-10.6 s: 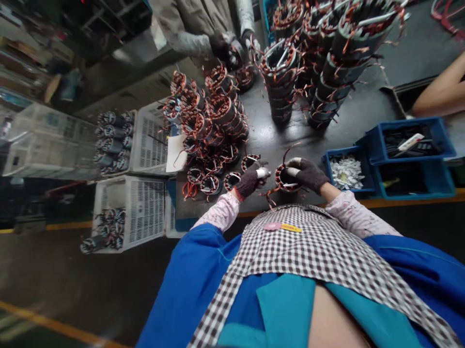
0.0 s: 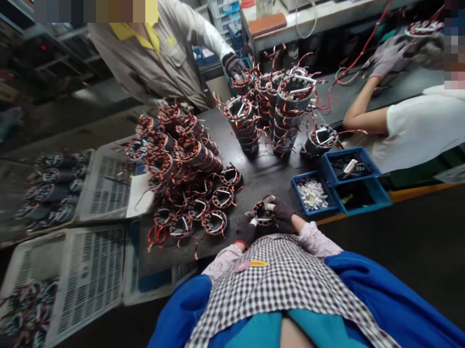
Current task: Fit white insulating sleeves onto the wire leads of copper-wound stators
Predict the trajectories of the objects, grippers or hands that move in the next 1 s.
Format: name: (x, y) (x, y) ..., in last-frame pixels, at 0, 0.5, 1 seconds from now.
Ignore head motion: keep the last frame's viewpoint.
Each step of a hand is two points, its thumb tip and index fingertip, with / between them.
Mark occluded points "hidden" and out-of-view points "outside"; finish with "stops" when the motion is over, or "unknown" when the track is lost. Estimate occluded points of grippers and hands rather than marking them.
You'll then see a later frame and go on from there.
left hand: (253, 219)/(257, 213) (258, 226)/(259, 223) (268, 214)/(268, 218)

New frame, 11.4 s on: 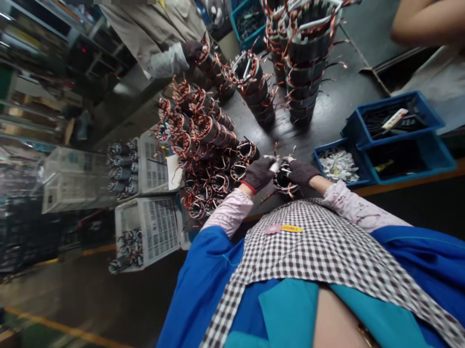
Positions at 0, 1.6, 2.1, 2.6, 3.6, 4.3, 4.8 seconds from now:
left hand: (281, 171)/(281, 167) (281, 177)/(275, 175) (273, 180)/(271, 175) (276, 184)/(273, 179) (301, 186)/(296, 183) (301, 183)/(300, 175) (264, 188)/(261, 181)
right hand: (287, 174)/(283, 161) (369, 166)/(362, 160) (398, 154)/(387, 152) (319, 185)/(316, 181) (302, 186)/(302, 184) (264, 159)/(270, 161) (324, 172)/(319, 173)

